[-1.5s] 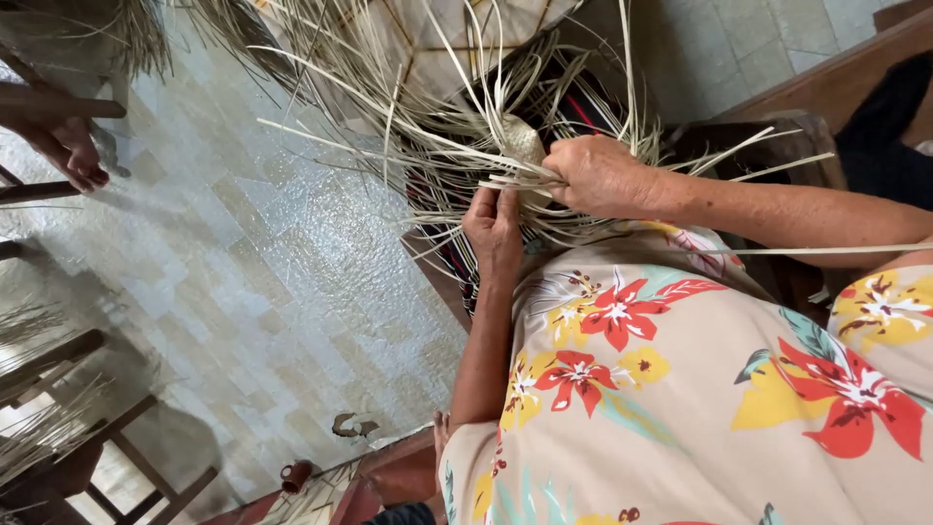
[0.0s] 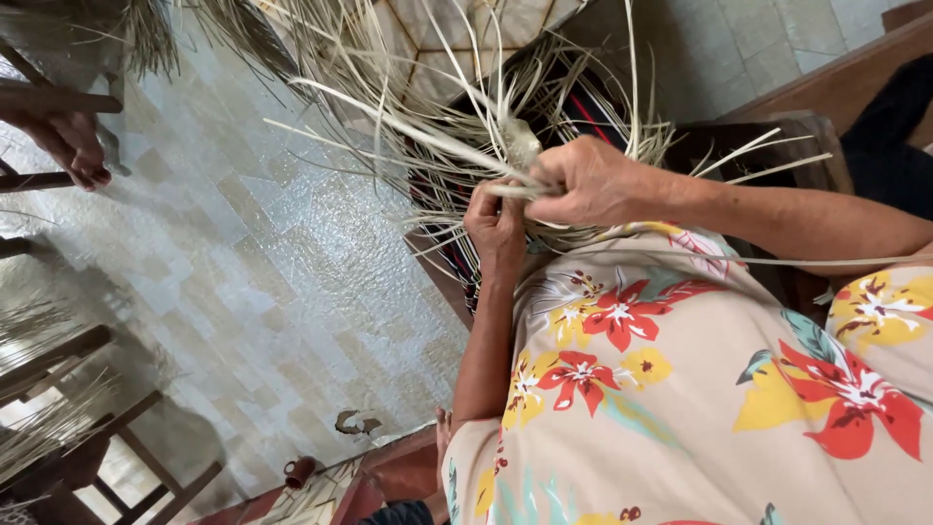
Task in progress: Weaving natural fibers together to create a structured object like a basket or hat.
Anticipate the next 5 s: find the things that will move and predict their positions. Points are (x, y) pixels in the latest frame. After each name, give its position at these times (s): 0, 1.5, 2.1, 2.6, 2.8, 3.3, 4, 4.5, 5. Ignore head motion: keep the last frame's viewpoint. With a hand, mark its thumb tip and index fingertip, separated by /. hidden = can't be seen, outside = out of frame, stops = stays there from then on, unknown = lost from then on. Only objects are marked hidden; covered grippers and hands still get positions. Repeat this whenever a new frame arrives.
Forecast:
left hand: (511, 180)/(521, 185) (511, 175)/(510, 191) (466, 175)/(471, 175) (424, 185)/(436, 198) (506, 187)/(509, 215) (507, 172)/(502, 181) (504, 176)/(502, 187) (580, 242)/(578, 249) (488, 208)/(495, 203)
right hand: (527, 215)/(561, 208) (539, 208)/(544, 157) (579, 209)/(578, 205) (571, 217)/(575, 218) (567, 222)/(570, 222) (511, 175)/(508, 174) (489, 216)/(491, 208) (510, 129)/(507, 116) (516, 153)/(513, 136)

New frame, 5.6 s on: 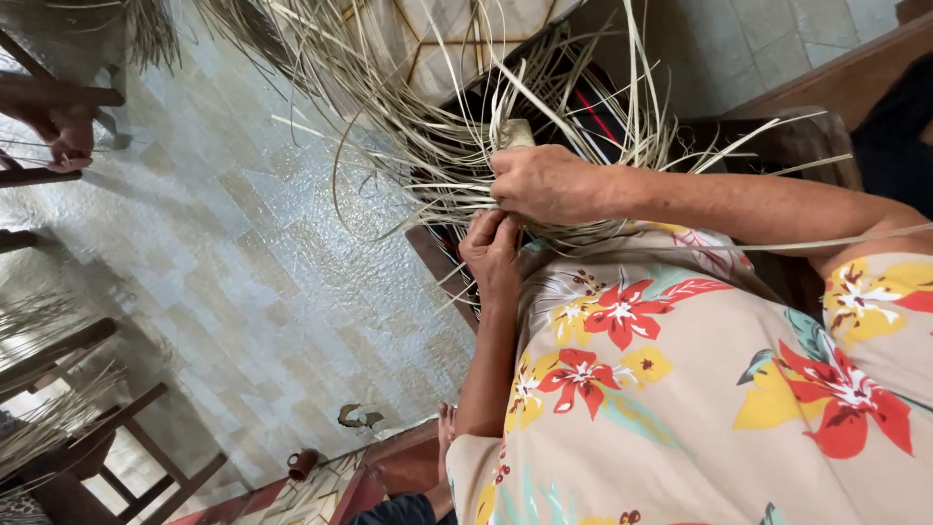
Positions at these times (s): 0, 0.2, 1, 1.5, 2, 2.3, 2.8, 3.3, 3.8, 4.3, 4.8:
partly woven straw piece with long loose strands: (518, 146) (518, 143) (519, 142) (533, 156) (531, 155) (528, 155) (532, 157) stops
left hand: (508, 208)/(517, 211) (511, 214)/(517, 213) (508, 191)/(513, 189) (518, 191)/(518, 188) (521, 190)/(523, 192) (512, 189)/(523, 204) (518, 184)/(532, 199) (523, 185)/(527, 196) (523, 186)/(528, 195) (513, 190)/(516, 210) (522, 182)/(529, 189)
right hand: (499, 198)/(500, 194) (498, 210)/(501, 206) (520, 205)/(525, 202) (538, 202)/(562, 212) (526, 181)/(506, 195) (518, 191)/(499, 177) (528, 194)/(519, 175) (558, 194)/(564, 190) (517, 182)/(492, 181) (529, 211)/(511, 193) (556, 200)/(550, 186)

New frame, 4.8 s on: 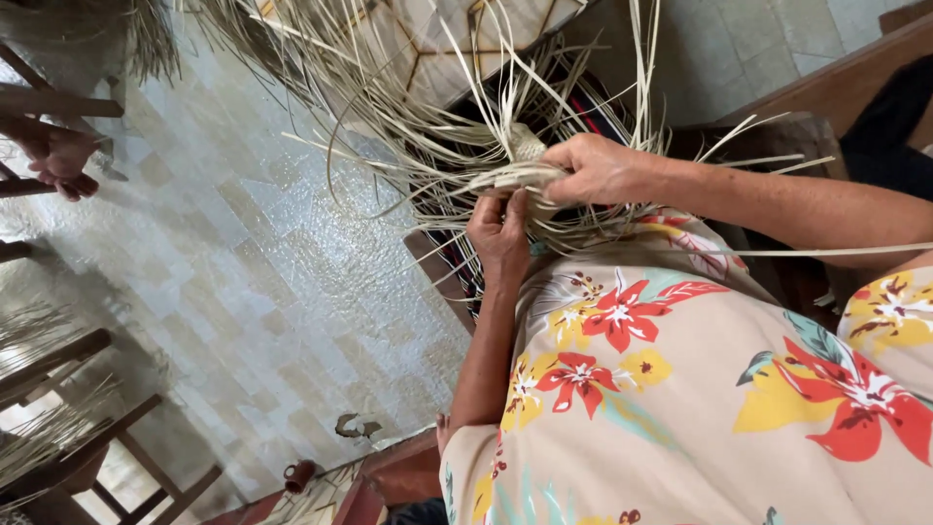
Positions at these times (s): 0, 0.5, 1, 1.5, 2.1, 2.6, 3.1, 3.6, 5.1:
partly woven straw piece with long loose strands: (529, 160) (527, 169) (529, 161) (531, 163) (531, 163) (531, 169) (532, 183) stops
left hand: (516, 188)/(523, 195) (515, 191)/(520, 191) (515, 184)/(523, 193) (517, 183)/(523, 195) (521, 184)/(523, 193) (522, 187)/(527, 205) (510, 185)/(517, 183) (508, 182)/(514, 196) (370, 174)/(376, 186)
right hand: (550, 206)/(543, 193) (507, 182)/(512, 180) (546, 200)/(547, 199) (545, 191)/(550, 189) (542, 199)/(545, 192) (537, 192)/(532, 202) (523, 178)/(506, 171) (498, 178)/(488, 174) (581, 218)/(575, 217)

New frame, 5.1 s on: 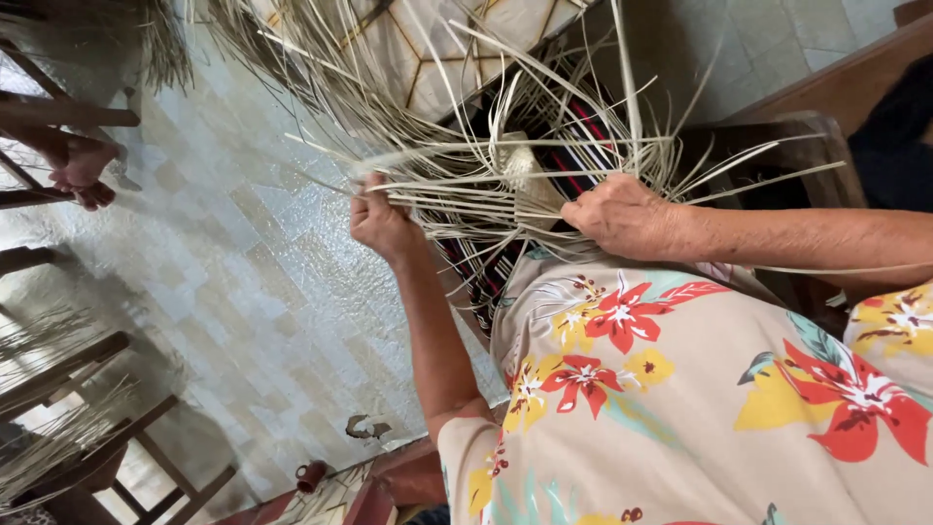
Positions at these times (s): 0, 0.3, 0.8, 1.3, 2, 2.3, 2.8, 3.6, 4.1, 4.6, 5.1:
partly woven straw piece with long loose strands: (532, 184) (531, 176) (524, 197) (519, 162) (515, 161) (523, 164) (522, 154) (526, 174) (527, 161) (516, 152) (518, 153)
left hand: (375, 176)/(381, 188) (393, 190)/(397, 197) (464, 225)/(479, 213) (361, 62)/(281, 67) (362, 122)/(370, 128) (415, 195)/(410, 201) (517, 179)/(508, 184) (516, 175)/(511, 185) (503, 177)/(505, 187) (501, 214)/(493, 207) (501, 201)/(504, 201)
right hand: (585, 218)/(579, 217) (548, 229)/(575, 219) (560, 267)/(576, 270) (548, 232)/(561, 241) (539, 244)/(554, 240) (522, 238)/(549, 234) (517, 234)/(547, 220) (510, 177)/(513, 171) (490, 276)/(473, 264) (512, 197)/(518, 205) (515, 196)/(516, 204)

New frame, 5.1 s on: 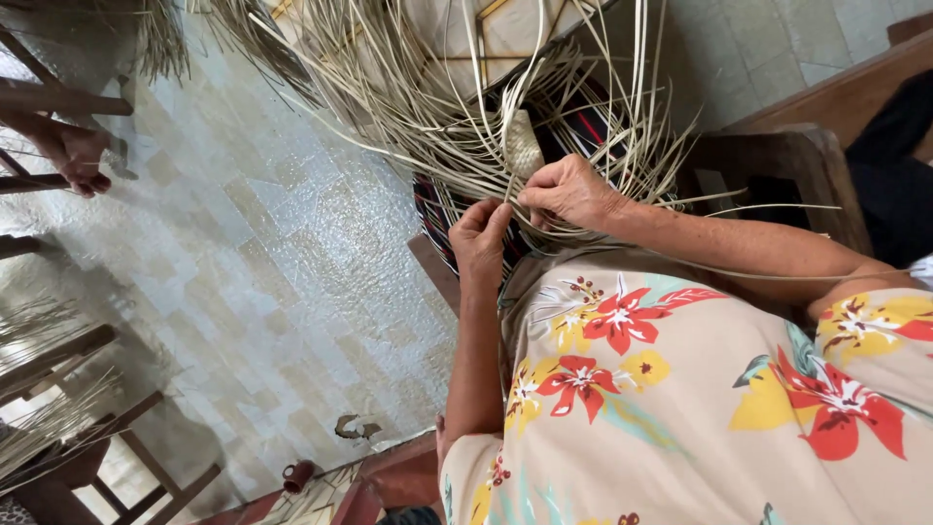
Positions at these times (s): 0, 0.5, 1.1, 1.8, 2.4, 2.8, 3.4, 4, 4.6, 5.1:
partly woven straw piece with long loose strands: (523, 155) (528, 153) (529, 170) (537, 148) (541, 151) (539, 164) (543, 149) (543, 155) stops
left hand: (505, 202)/(508, 202) (511, 200)/(514, 203) (509, 183)/(506, 187) (513, 185)/(523, 187) (522, 188)/(522, 184) (523, 183)/(528, 197) (521, 183)/(526, 195) (539, 186)/(538, 192) (523, 183)/(524, 200) (524, 183)/(531, 192)
right hand: (519, 198)/(520, 206) (513, 189)/(518, 189) (496, 186)/(505, 178) (517, 215)/(530, 217) (542, 199)/(541, 202) (518, 181)/(491, 176) (536, 211)/(544, 203) (560, 191)/(550, 195) (529, 192)/(517, 178) (538, 191)/(547, 184)

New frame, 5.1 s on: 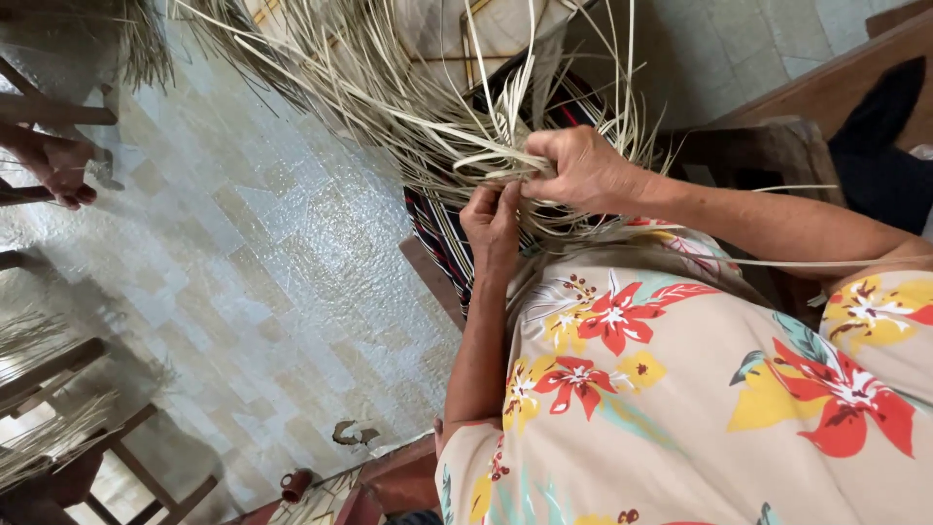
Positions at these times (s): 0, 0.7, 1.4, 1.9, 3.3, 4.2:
partly woven straw piece with long loose strands: (525, 155) (525, 151) (530, 155) (528, 158) (534, 170) (530, 176)
left hand: (511, 181)/(518, 190) (524, 180)/(516, 202) (516, 175)/(521, 195) (521, 178)/(511, 211) (515, 180)/(521, 187) (423, 157)/(424, 149)
right hand: (525, 189)/(534, 181) (527, 182)/(509, 184) (532, 218)/(548, 213) (529, 185)/(544, 198) (567, 206)/(571, 188) (585, 222)/(580, 218)

